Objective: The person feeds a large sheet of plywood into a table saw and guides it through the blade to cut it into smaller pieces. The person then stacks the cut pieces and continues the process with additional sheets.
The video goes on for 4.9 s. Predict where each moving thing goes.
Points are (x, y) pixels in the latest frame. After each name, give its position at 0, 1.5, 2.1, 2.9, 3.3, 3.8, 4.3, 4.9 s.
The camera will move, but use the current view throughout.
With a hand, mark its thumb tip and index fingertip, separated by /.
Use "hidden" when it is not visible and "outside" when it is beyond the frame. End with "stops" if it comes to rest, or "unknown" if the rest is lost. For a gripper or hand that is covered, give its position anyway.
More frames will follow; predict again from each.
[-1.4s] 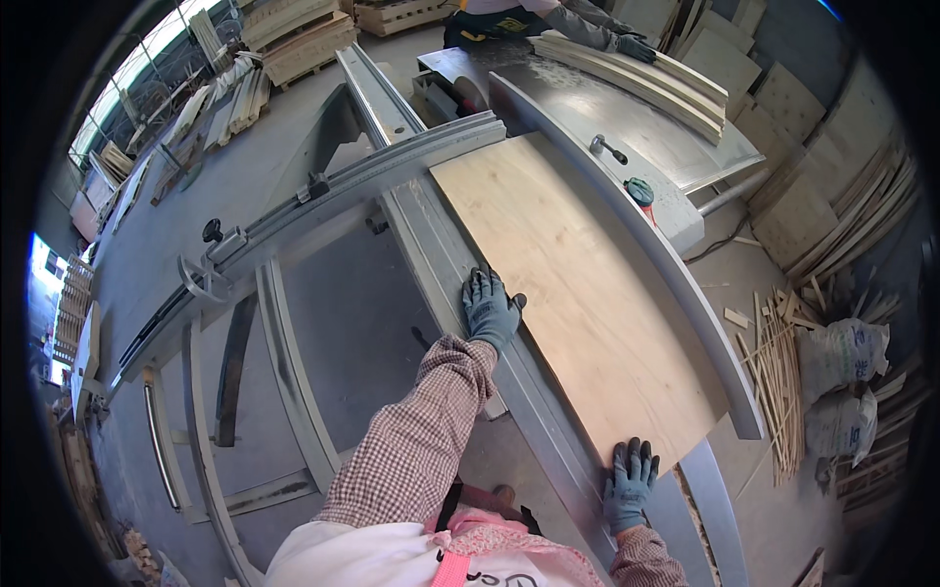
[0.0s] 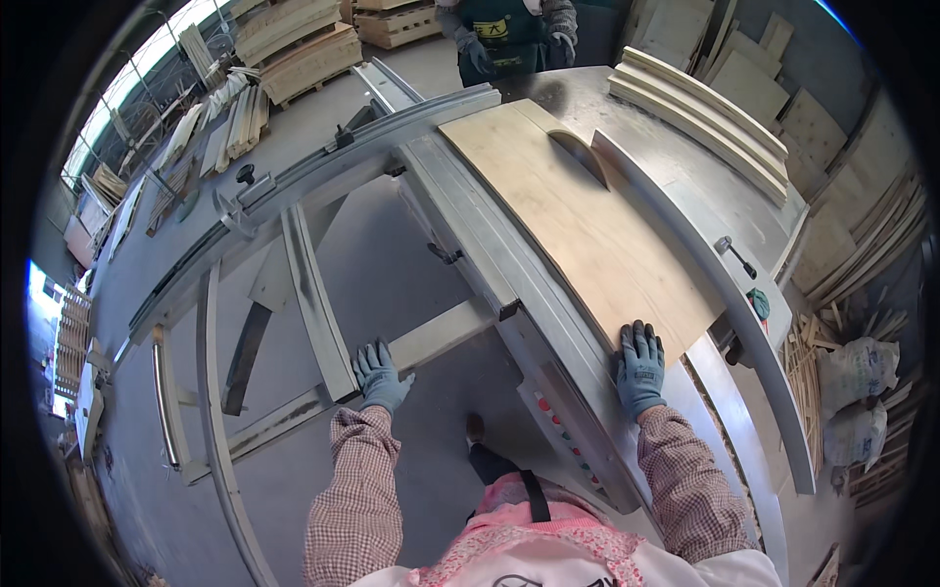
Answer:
plywood sheet: (585, 220) (589, 246) (592, 291) (592, 284) (589, 280) (595, 237) (588, 203) (589, 196)
metal sliding saw table with frame: (448, 227) (474, 235) (460, 235) (459, 243) (452, 238) (435, 218) (435, 218) (432, 208)
left hand: (411, 377)/(377, 339) (404, 368)/(379, 332) (406, 367)/(377, 337) (405, 375)/(382, 341) (473, 345)/(457, 303) (549, 249)/(520, 226) (543, 209)/(519, 193) (537, 199)/(513, 186)
right hand: (622, 358)/(628, 327) (630, 385)/(637, 358) (642, 471)/(649, 446) (643, 478)/(649, 451) (642, 481)/(648, 454) (653, 433)/(655, 400) (653, 367)/(657, 340) (648, 355)/(650, 327)

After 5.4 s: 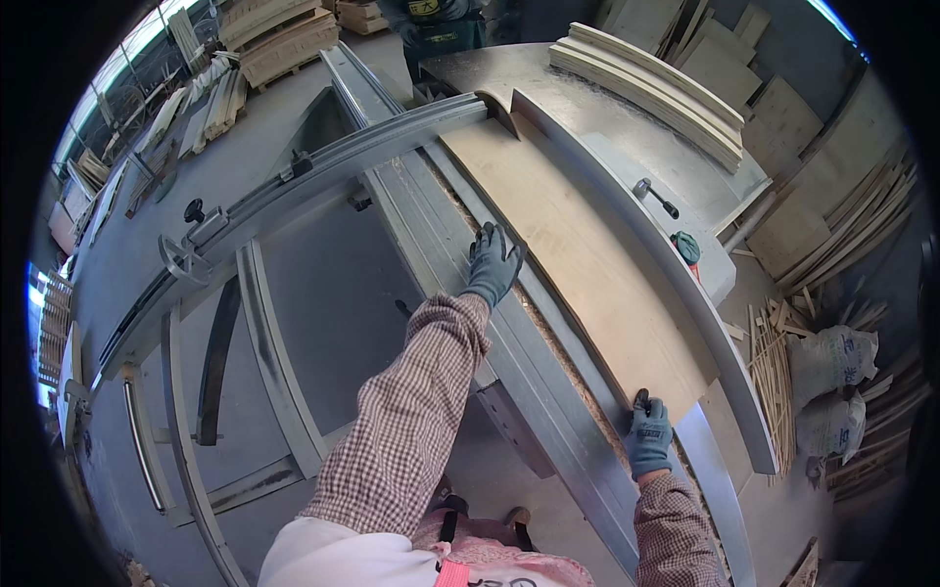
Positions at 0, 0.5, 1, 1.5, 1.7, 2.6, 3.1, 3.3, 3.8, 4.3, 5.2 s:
plywood sheet: (587, 257) (599, 260) (600, 261) (606, 272) (607, 279) (609, 329) (618, 373) (611, 374) (606, 362) (604, 358) (603, 251)
metal sliding saw table with frame: (414, 242) (433, 264) (439, 262) (442, 256) (441, 259) (438, 257) (443, 259) (436, 264) (437, 268) (435, 276) (407, 249)
left hand: (521, 252)/(499, 227) (394, 429)/(355, 390) (393, 422)/(359, 388) (387, 419)/(356, 387) (389, 416)/(358, 387) (390, 416)/(361, 390) (389, 418)/(360, 390) (384, 420)/(354, 390) (384, 430)/(359, 392) (448, 426)/(438, 383) (560, 238)/(536, 215)
right hand: (642, 417)/(646, 389) (642, 405)/(645, 377) (641, 407)/(642, 385) (636, 404)/(639, 384) (636, 406)/(639, 385) (650, 471)/(656, 448) (654, 532)/(666, 510) (649, 540)/(670, 523) (663, 533)/(689, 527) (659, 535)/(684, 528) (668, 436)/(701, 422)

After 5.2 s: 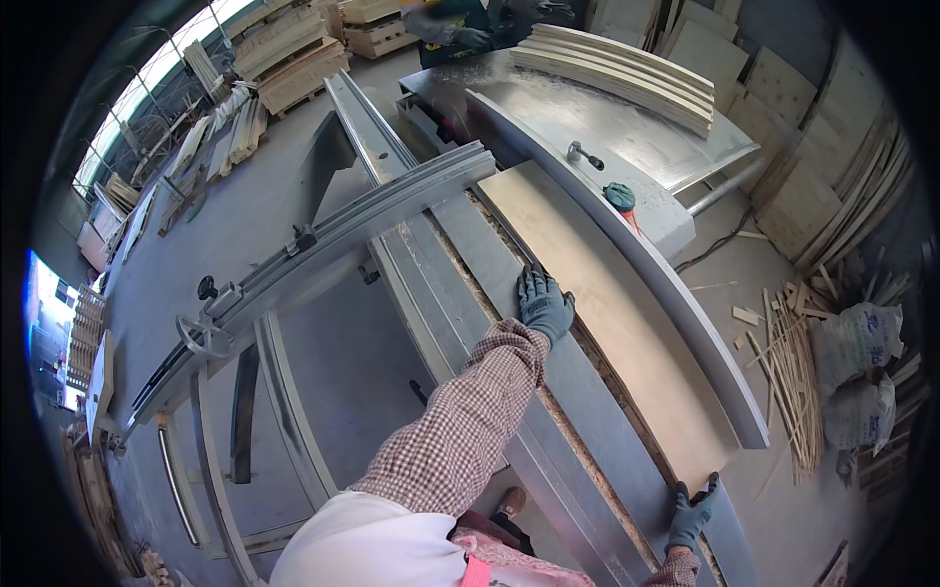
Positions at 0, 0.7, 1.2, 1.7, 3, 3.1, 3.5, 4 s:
plywood sheet: (617, 308) (608, 283) (617, 294) (626, 313) (619, 313) (618, 316) (623, 316) (629, 360)
metal sliding saw table with frame: (419, 316) (419, 316) (420, 304) (430, 313) (439, 314) (435, 311) (432, 305) (440, 307)
right hand: (684, 490)/(718, 474) (674, 474)/(682, 452) (675, 464)/(683, 437) (673, 449)/(682, 422) (669, 437)/(671, 415) (667, 436)/(670, 414) (667, 436)/(671, 414) (669, 474)/(674, 456)

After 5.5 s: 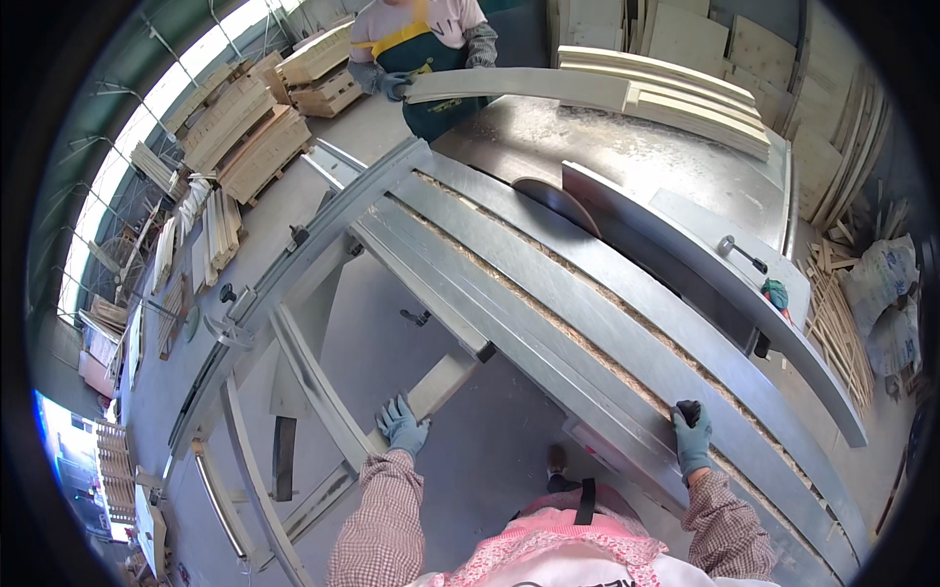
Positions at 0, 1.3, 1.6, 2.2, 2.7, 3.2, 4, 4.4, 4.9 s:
plywood sheet: (514, 84) (514, 84) (514, 84) hidden hidden hidden (511, 86) (515, 103) (619, 240)
left hand: (429, 422)/(396, 395) (437, 426)/(404, 396) (434, 427)/(404, 397) (429, 428)/(398, 399) (427, 427)/(398, 398) (430, 429)/(406, 403) (425, 397)/(422, 391) (448, 326)/(434, 304) (621, 257)/(617, 262)
right hand: (676, 410)/(680, 407) (673, 409)/(678, 406) (676, 411)/(680, 408) (671, 409)/(676, 408) (673, 409)/(679, 409) (698, 255)/(687, 267) (627, 108)/(627, 136) (672, 221)/(662, 225) (789, 439)/(782, 418)

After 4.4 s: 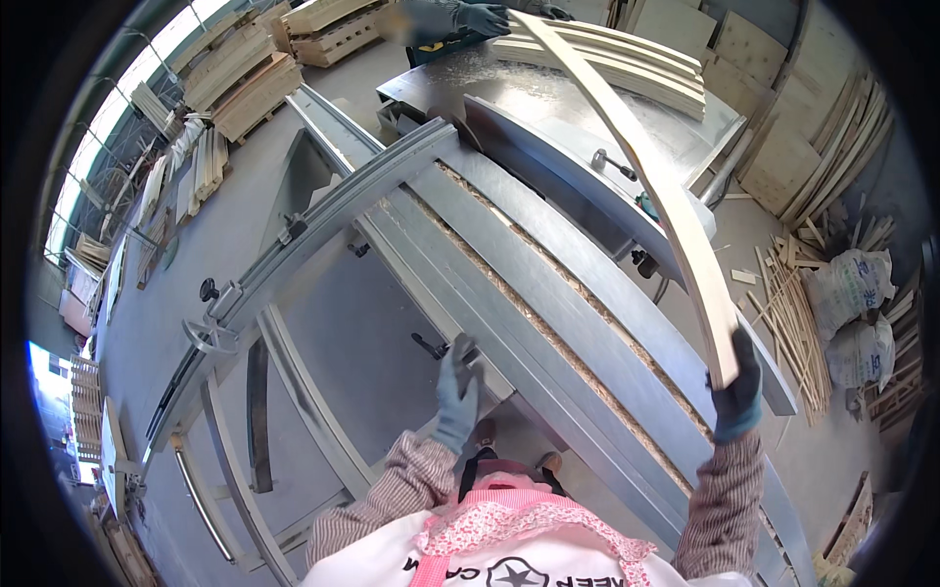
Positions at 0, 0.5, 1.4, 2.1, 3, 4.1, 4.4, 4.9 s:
plywood sheet: (654, 169) (699, 361) (658, 259) (617, 228) (574, 198) (534, 171) (534, 169) (505, 157)
left hand: (484, 372)/(466, 340) (679, 339)/(668, 332) (639, 273)/(609, 243) (605, 242)/(574, 216) (614, 267)/(595, 241) (334, 416)/(301, 422) unknown
right hand: (743, 333)/(728, 322) (760, 520)/(759, 496) (743, 375)/(748, 373) (715, 337)/(719, 340) (674, 282)/(678, 289) (646, 244)/(656, 257) (641, 241)/(662, 254) (613, 231)/(633, 238)

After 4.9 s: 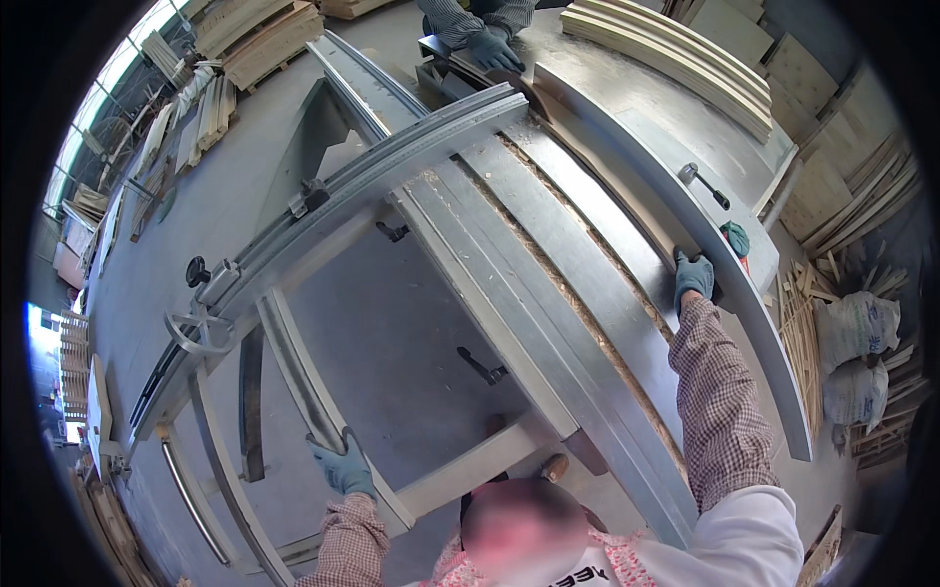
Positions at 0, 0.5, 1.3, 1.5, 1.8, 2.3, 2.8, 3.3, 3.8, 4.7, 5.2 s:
plywood sheet: (595, 150) (549, 152) (549, 152) (549, 152) (549, 152) (549, 152) hidden hidden hidden hidden hidden
metal sliding saw table with frame: (473, 296) (480, 287) (509, 278) (511, 286) (506, 286) (513, 282) (532, 281) (546, 302) (561, 311) (546, 305) (542, 307)
left hand: (346, 432)/(307, 438) (347, 425)/(308, 430) (339, 502)/(333, 500) (339, 502)/(335, 502) (337, 501)/(333, 499) (333, 502)/(332, 501) (327, 513)/(324, 513) (328, 528)/(322, 516) (324, 524)/(325, 517) (314, 514)/(317, 510) (316, 518)/(320, 515)
right hand: (677, 249)/(694, 258) (679, 261)/(685, 255) (630, 510)/(657, 497) (589, 512)/(611, 499) (556, 516)/(574, 502) (558, 523)/(572, 510) (544, 479)/(555, 463) (532, 410)/(537, 392) (527, 406)/(533, 386) (555, 410)/(556, 397) (539, 443)/(552, 427)

